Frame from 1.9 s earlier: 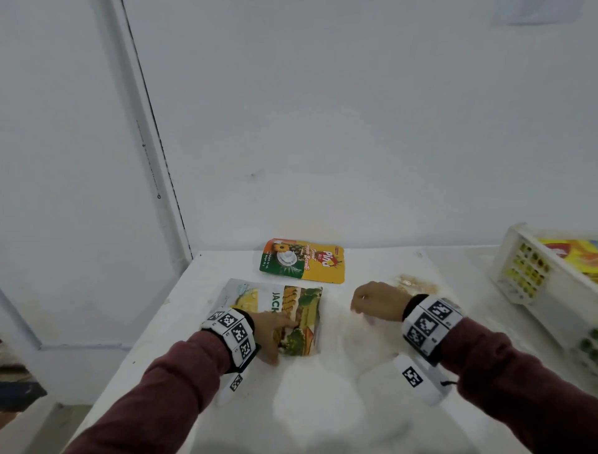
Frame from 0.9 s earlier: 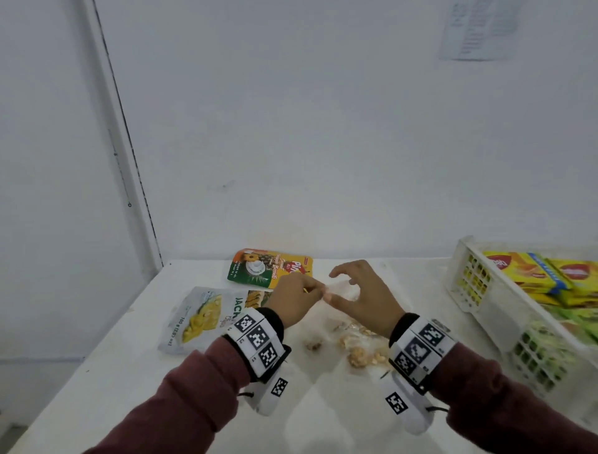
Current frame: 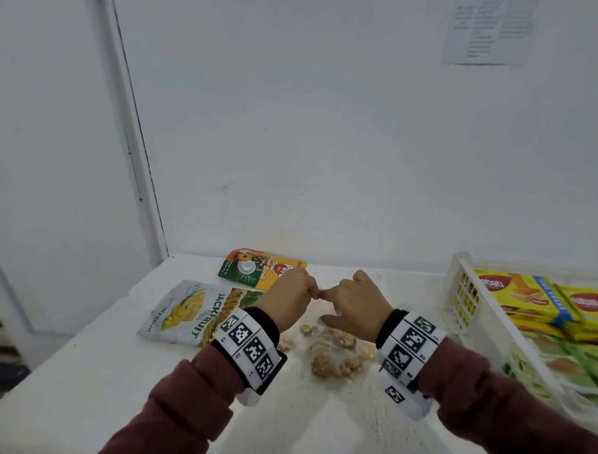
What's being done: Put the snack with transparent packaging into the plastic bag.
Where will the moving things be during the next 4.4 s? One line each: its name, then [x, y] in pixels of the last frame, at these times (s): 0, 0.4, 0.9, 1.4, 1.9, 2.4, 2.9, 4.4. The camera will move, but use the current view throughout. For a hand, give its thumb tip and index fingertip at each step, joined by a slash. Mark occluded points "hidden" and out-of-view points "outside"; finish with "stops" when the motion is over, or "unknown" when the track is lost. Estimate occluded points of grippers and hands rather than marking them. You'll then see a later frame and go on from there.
clear plastic zip bag: [320, 328] [324, 329] [304, 311] [278, 301] [266, 288] [273, 289] [290, 284] [292, 292]
round snack in clear wrapper: [284, 344] [284, 344] [284, 344] [284, 344] [280, 352] [271, 274] [289, 293] hidden
left hand: [309, 287]/[318, 288] [307, 297]/[316, 294] [296, 285]/[298, 291] [261, 281]/[269, 275] [255, 277]/[259, 268] [263, 273]/[266, 266] [278, 278]/[285, 268] [280, 285]/[290, 273]
right hand: [315, 311]/[311, 288] [325, 303]/[323, 293] [315, 298]/[293, 279] [283, 303]/[274, 280] [276, 352]/[279, 330] [276, 272]/[271, 267] [309, 275]/[298, 276] [318, 350]/[315, 344]

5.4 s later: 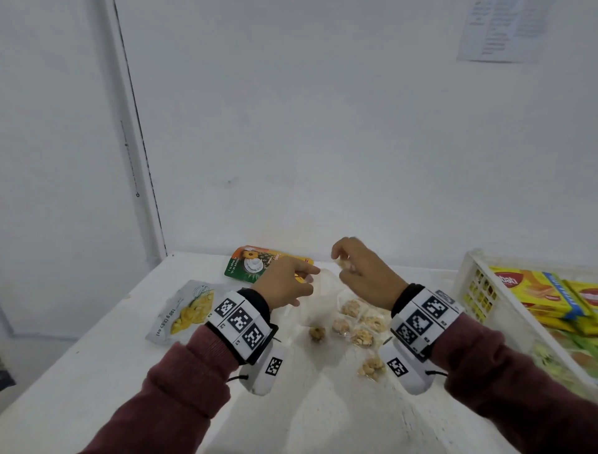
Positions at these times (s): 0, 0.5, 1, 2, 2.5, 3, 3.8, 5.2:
clear plastic zip bag: [320, 295] [315, 306] [308, 301] [310, 300] [305, 297] [297, 292] [320, 311] [320, 318]
round snack in clear wrapper: [344, 262] [311, 287] hidden hidden hidden hidden hidden hidden
round snack in clear wrapper: [318, 333] [318, 333] [318, 333] [318, 333] [318, 333] [313, 330] [320, 281] hidden
left hand: [308, 285]/[320, 268] [309, 285]/[314, 267] [303, 275]/[315, 268] [294, 269]/[303, 264] [289, 266]/[299, 263] [282, 267]/[292, 260] [305, 281]/[317, 272] [325, 281]/[314, 258]
right hand: [337, 267]/[330, 259] [311, 283]/[306, 280] [317, 303]/[308, 288] [336, 284]/[325, 267] [370, 367]/[368, 356] [317, 352]/[311, 329] [331, 277]/[315, 277] [334, 292]/[324, 288]

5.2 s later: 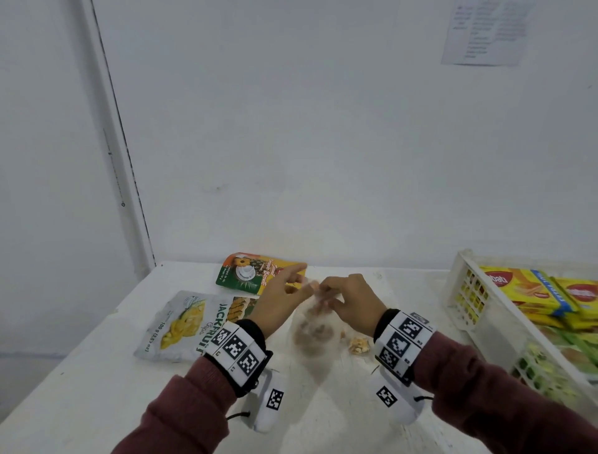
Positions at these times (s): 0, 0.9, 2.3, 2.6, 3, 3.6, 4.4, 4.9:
clear plastic zip bag: [315, 326] [326, 312] [350, 327] [345, 330] [327, 333] [319, 327] [380, 357] [492, 421]
left hand: [319, 288]/[307, 264] [335, 316]/[329, 323] [339, 299]/[343, 299] [328, 301]/[327, 303] [320, 297]/[317, 303] [311, 287]/[307, 294] [360, 311]/[357, 318] [468, 392]/[430, 332]
right hand: [328, 299]/[318, 295] [332, 286]/[332, 287] [341, 307]/[344, 301] [335, 308]/[342, 307] [321, 300]/[328, 302] [326, 293]/[332, 299] [399, 358]/[408, 322] [488, 382]/[502, 341]

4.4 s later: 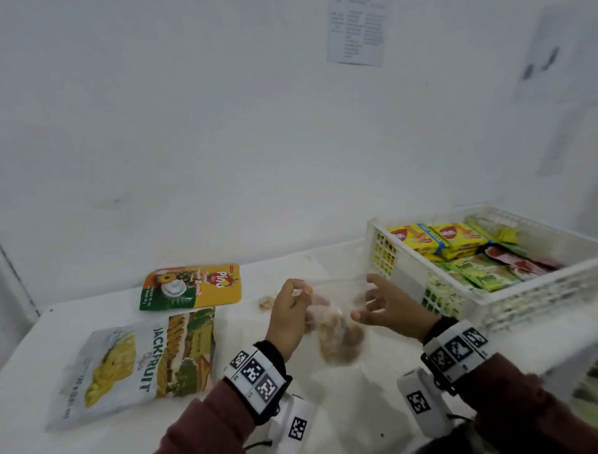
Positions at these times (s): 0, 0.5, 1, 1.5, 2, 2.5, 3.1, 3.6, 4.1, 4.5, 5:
jackfruit chips pouch: [140, 365] [140, 365] [140, 365] [140, 365] [140, 365] [149, 360] [129, 351] [144, 352] [126, 367] stops
clear plastic zip bag: [337, 322] [427, 340] [426, 342] [428, 344] hidden hidden hidden hidden hidden hidden [412, 338]
clear plastic zip bag: hidden hidden hidden hidden hidden hidden [207, 342] [218, 325] [244, 273] [279, 291] [287, 288]
left hand: [312, 289]/[312, 294] [403, 326]/[366, 290] [424, 365]/[407, 327] [425, 368]/[406, 336] [342, 314]/[325, 294] [215, 371]/[186, 352] [171, 349]/[163, 356] [188, 369]/[178, 371] [238, 267]/[225, 263] [272, 277]/[271, 275] [277, 269]/[283, 258]
right hand: [352, 317]/[352, 286] [412, 314]/[414, 281] [409, 351]/[403, 316] [411, 354]/[395, 324] [361, 319]/[349, 298] [241, 345]/[218, 344] [219, 338]/[213, 339] [235, 287]/[228, 291] [262, 266]/[254, 247] [289, 271]/[290, 258] [303, 271]/[279, 266]

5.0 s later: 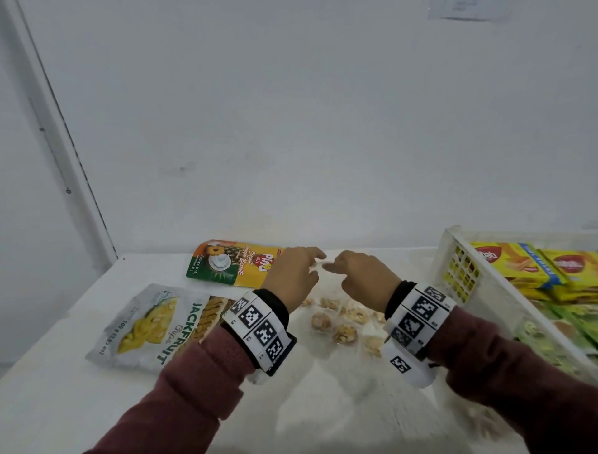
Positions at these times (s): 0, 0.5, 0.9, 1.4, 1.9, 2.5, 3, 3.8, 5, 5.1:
clear plastic zip bag: [322, 290] [301, 284] [297, 282] [293, 284] [287, 287] [284, 281] [277, 292] [279, 292] [301, 294] [305, 292]
round snack in clear wrapper: [321, 322] [321, 323] [314, 311] [296, 264] [299, 270] [279, 309] [265, 320] [263, 320] [286, 322] [294, 319]
round snack in clear wrapper: hidden hidden hidden hidden hidden hidden hidden [321, 274] [338, 242] [338, 246]
left hand: [314, 266]/[324, 255] [280, 270]/[284, 257] [280, 272]/[285, 256] [280, 270]/[285, 254] [273, 267]/[284, 254] [261, 257]/[272, 247] [258, 262]/[268, 254] [261, 263]/[270, 255] [282, 268]/[289, 260] [284, 269]/[290, 260]
right hand: [345, 274]/[319, 262] [321, 319]/[318, 310] [317, 313]/[314, 311] [303, 253]/[294, 246] [300, 257]/[283, 257] [303, 246]/[289, 239] [301, 304]/[294, 284] [318, 262]/[317, 270] [311, 229]/[314, 212] [309, 238]/[316, 223]

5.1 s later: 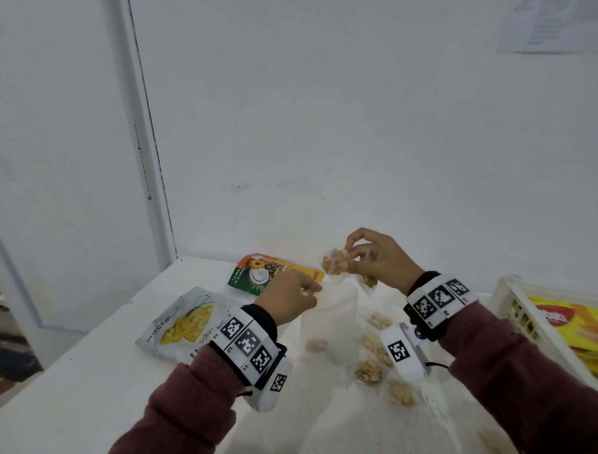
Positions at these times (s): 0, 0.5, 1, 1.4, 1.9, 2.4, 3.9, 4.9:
clear plastic zip bag: [330, 320] [339, 321] [341, 326] [334, 320] [335, 323] [338, 322] [352, 323] [352, 309]
round snack in clear wrapper: [335, 262] [330, 332] [333, 333] hidden hidden hidden hidden hidden
round snack in clear wrapper: [368, 280] [371, 284] [343, 293] [338, 336] hidden hidden hidden hidden
round snack in clear wrapper: [368, 373] [368, 373] [368, 373] [368, 373] [361, 361] hidden hidden hidden
round snack in clear wrapper: [401, 392] [401, 392] [401, 392] [401, 392] [401, 393] [401, 394] [361, 285] [366, 310]
left hand: [312, 294]/[320, 285] [322, 300]/[329, 286] [323, 303]/[331, 286] [319, 301]/[328, 286] [318, 300]/[329, 287] [329, 297]/[340, 289] [341, 299]/[354, 291] [353, 337]/[356, 314]
right hand: [340, 268]/[348, 254] [352, 263]/[340, 256] [341, 297]/[334, 282] [370, 307]/[365, 301] [364, 356]/[354, 352] [382, 384]/[406, 373] [369, 276]/[358, 274] [360, 285]/[367, 292]

